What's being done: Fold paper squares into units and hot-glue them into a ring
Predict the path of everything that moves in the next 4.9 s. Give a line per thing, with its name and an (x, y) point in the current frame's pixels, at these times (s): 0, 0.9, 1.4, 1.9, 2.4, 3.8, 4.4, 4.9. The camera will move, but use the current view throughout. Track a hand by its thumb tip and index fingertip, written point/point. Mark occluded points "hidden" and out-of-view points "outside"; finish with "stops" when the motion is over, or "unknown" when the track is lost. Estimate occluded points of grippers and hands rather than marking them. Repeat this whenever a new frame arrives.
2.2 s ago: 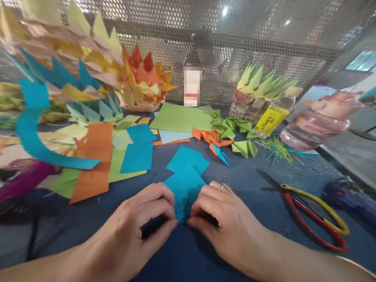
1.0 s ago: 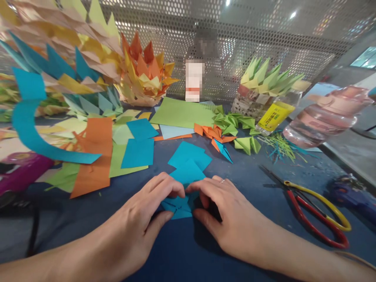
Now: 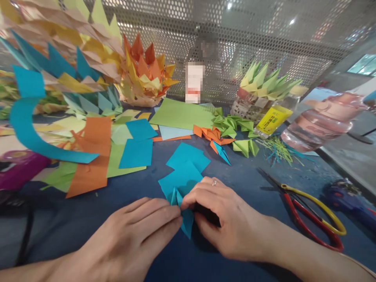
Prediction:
blue folded paper unit: (183, 211) (184, 218) (181, 221) (183, 217) (184, 215) (191, 227) (178, 208) (224, 150)
blue paper square: (180, 180) (180, 180) (180, 180) (180, 180) (180, 180) (180, 180) (180, 180) (186, 188)
left hand: (159, 223)/(187, 224) (167, 250)/(185, 252) (168, 256)/(184, 253) (185, 238)/(189, 237) (173, 247)/(189, 248) outside (170, 193)/(189, 195) (184, 181)/(183, 170)
right hand: (199, 215)/(182, 213) (190, 219)/(193, 227) (189, 220)/(194, 223) (191, 221)/(192, 217) (193, 210)/(192, 213) (193, 194)/(194, 192) (188, 207)/(192, 199) (231, 156)/(229, 162)

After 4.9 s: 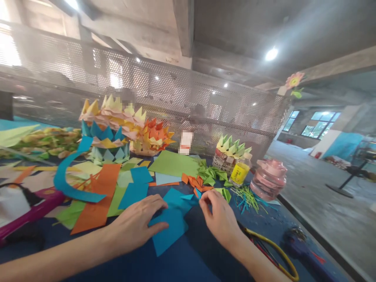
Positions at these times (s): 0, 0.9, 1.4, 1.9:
blue paper square: (168, 229) (168, 228) (169, 228) (160, 230)
right hand: (204, 199)/(202, 204) (184, 219)/(180, 213) (181, 221)/(180, 200) (180, 228)/(172, 229)

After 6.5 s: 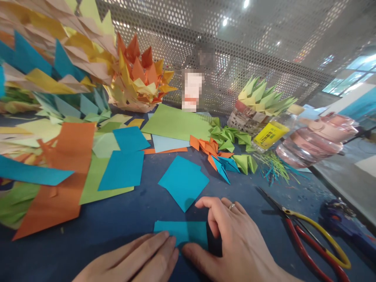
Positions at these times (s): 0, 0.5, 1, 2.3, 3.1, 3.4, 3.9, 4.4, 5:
blue paper square: (181, 233) (180, 237) (180, 239) (181, 253) (178, 250) (180, 254) (179, 243) (178, 239) (179, 237)
right hand: (190, 240)/(196, 209) (197, 249)/(197, 213) (210, 247)/(199, 218) (218, 224)/(208, 243) (194, 268)/(194, 280) (194, 262)/(190, 268) (185, 274)/(192, 276) (186, 248)/(195, 257) (187, 250)/(196, 258)

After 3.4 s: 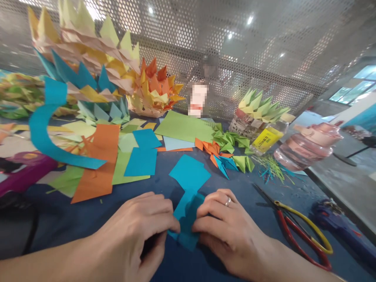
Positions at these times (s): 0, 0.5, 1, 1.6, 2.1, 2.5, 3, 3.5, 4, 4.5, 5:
blue paper square: (187, 220) (186, 216) (185, 214) (185, 214) (186, 217) (185, 217) (188, 208) stops
left hand: (160, 223)/(180, 237) (158, 232)/(178, 249) (156, 230)/(178, 243) (158, 235)/(182, 246) (163, 227)/(181, 245) (166, 208)/(175, 233) (174, 217)/(176, 224) (179, 220)/(173, 226) (178, 222)/(170, 235) (174, 218)/(176, 223) (175, 217)/(175, 225)
right hand: (197, 228)/(194, 232) (190, 237)/(195, 240) (190, 224)/(198, 229) (191, 225)/(199, 230) (192, 226)/(196, 224) (199, 230)/(181, 242) (195, 248)/(181, 248) (195, 249)/(183, 249) (194, 254)/(181, 250) (192, 253)/(183, 250) (194, 257)/(176, 245)

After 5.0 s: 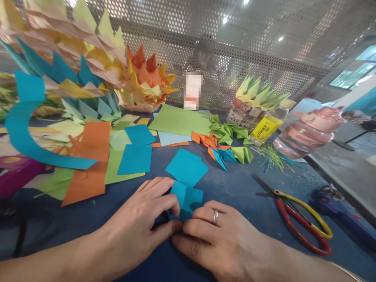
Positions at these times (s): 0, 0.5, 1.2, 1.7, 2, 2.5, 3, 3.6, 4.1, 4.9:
blue paper square: (186, 203) (183, 206) (186, 208) (186, 213) (183, 222) (182, 214) (184, 210) (185, 210) (186, 210) (183, 210)
left hand: (173, 213)/(173, 220) (169, 204)/(174, 184) (158, 219)/(190, 218) (168, 213)/(180, 223) (161, 213)/(181, 224) (159, 227)/(171, 246) (173, 223)/(173, 235) (177, 214)/(175, 222) (177, 213)/(175, 224) (169, 208)/(176, 209)
right hand: (192, 252)/(173, 240) (189, 254)/(174, 245) (215, 200)/(194, 196) (201, 221)/(195, 226) (188, 239)/(191, 226) (205, 223)/(187, 227) (207, 232)/(188, 239) (206, 238)/(191, 242) (206, 237)/(191, 243) (200, 245)/(182, 241)

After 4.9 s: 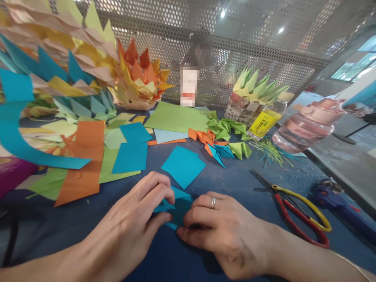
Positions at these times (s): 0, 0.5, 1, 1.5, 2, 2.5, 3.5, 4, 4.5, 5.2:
blue paper square: (178, 207) (176, 203) (178, 208) (178, 207) (178, 206) (180, 205) (193, 227) (194, 233) (192, 229) (191, 215)
left hand: (164, 205)/(171, 207) (158, 235)/(174, 233) (165, 242)/(179, 235) (167, 251)/(178, 243) (175, 241)/(187, 237) (176, 243)/(189, 241) (163, 214)/(187, 213) (169, 230)/(184, 233) (169, 233)/(190, 227) (174, 236)/(191, 220)
right hand: (195, 242)/(178, 238) (202, 230)/(180, 230) (194, 218)/(194, 225) (184, 217)/(192, 218) (182, 219)/(192, 219) (189, 217)/(193, 202) (200, 199)/(191, 209) (214, 232)/(194, 231) (197, 226)/(198, 211) (197, 200)/(194, 198)

